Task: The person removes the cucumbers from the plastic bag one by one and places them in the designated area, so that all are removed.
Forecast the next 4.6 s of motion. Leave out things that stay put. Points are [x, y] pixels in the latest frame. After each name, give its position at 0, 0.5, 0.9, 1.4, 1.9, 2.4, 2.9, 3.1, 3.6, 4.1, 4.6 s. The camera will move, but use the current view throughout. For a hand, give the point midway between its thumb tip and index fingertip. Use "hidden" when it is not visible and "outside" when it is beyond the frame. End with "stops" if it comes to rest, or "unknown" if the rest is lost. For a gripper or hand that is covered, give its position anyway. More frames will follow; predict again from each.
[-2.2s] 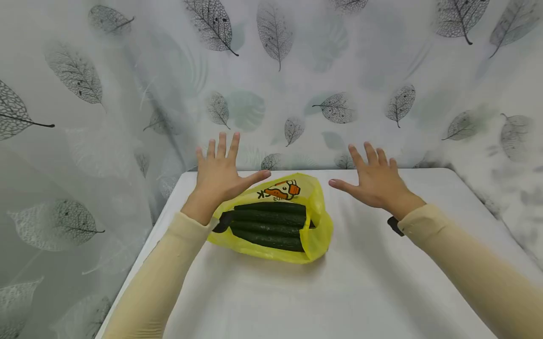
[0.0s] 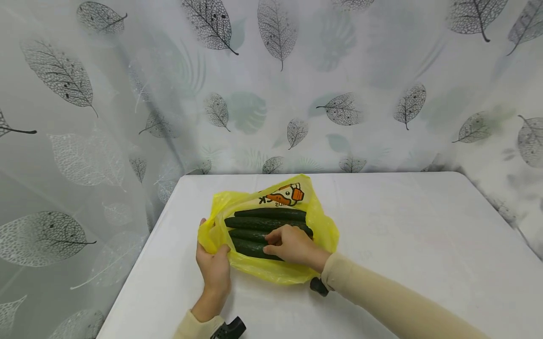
yellow plastic bag: [268, 232] [270, 232] [271, 232] [270, 233] [269, 233] [269, 233] [271, 241] [272, 242] stops
green cucumber: [266, 251] [265, 251] [265, 252] [265, 253] [263, 248] [259, 241] [274, 212] [290, 195] [344, 151] [359, 166] [384, 199]
right hand: [266, 245] [266, 250] [271, 252] [273, 253] [275, 250] [271, 245] [279, 218] [288, 201] [334, 162] [362, 174] [388, 202]

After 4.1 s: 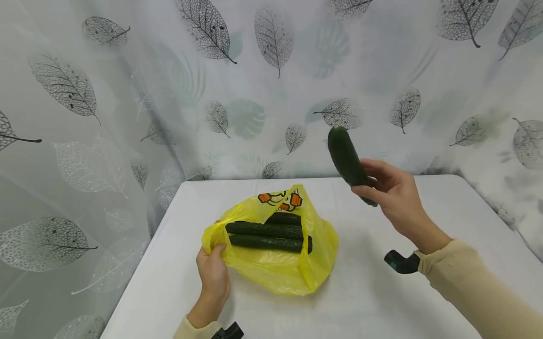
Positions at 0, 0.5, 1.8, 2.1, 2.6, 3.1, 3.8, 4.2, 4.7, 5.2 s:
green cucumber: [351, 168] [379, 200] [408, 219] stops
right hand: [357, 176] [385, 204] [404, 221] [401, 221] [387, 207] [338, 193] [264, 194] [261, 206] [263, 223] [261, 234]

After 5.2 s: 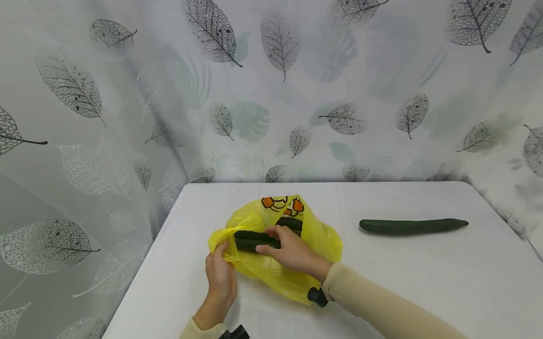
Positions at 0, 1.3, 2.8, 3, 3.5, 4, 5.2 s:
green cucumber: [268, 248] [269, 254] [266, 235] [272, 222] [305, 188] [333, 169] [385, 224]
left hand: [229, 237] [227, 239] [220, 238] stops
right hand: [264, 239] [270, 256] [275, 241] [278, 230] [302, 199] [330, 183] [387, 226]

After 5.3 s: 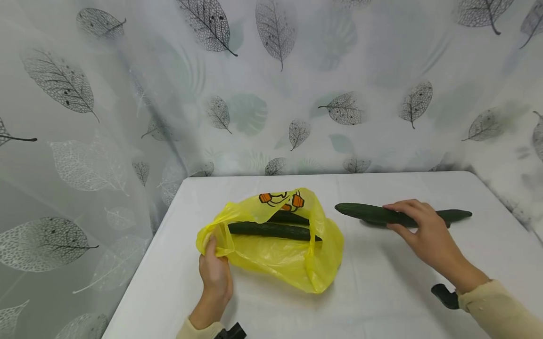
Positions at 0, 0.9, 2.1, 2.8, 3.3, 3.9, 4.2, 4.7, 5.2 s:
green cucumber: [388, 217] [417, 229] [421, 235] stops
right hand: [389, 218] [413, 231] [416, 236] [361, 213] [293, 224] [260, 234] [263, 236] [272, 239] [274, 242]

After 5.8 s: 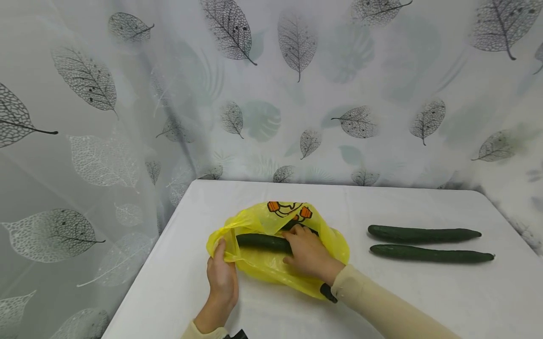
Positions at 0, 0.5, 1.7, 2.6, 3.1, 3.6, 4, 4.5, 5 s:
yellow plastic bag: [279, 248] [279, 249] [275, 237] [276, 229] stops
green cucumber: [276, 244] [275, 250] [278, 242] [284, 205] [325, 172] [389, 151] [397, 189] [409, 239] [431, 265]
left hand: [226, 234] [225, 234] [217, 225] [220, 213] [222, 212] stops
right hand: [284, 246] [287, 252] [298, 245] [300, 223] [318, 198] [370, 183] [398, 212] [419, 245] [447, 271]

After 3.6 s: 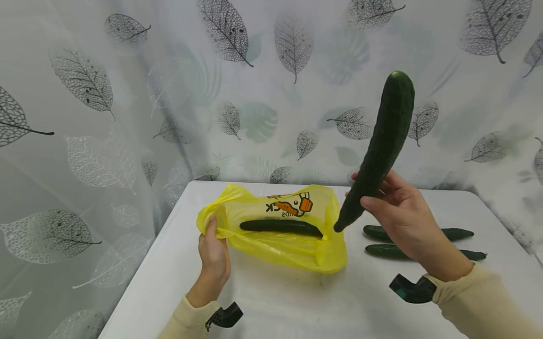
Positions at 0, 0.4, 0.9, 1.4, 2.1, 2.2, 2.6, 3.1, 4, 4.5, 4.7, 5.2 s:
green cucumber: [382, 151] [391, 189] [403, 238] [425, 264] [427, 266] [427, 266] [428, 264] [432, 266] stops
right hand: [364, 183] [392, 212] [414, 245] [441, 270] [443, 270] [444, 269] [435, 264] [372, 231] [283, 209] [279, 221] [279, 221] [284, 223]

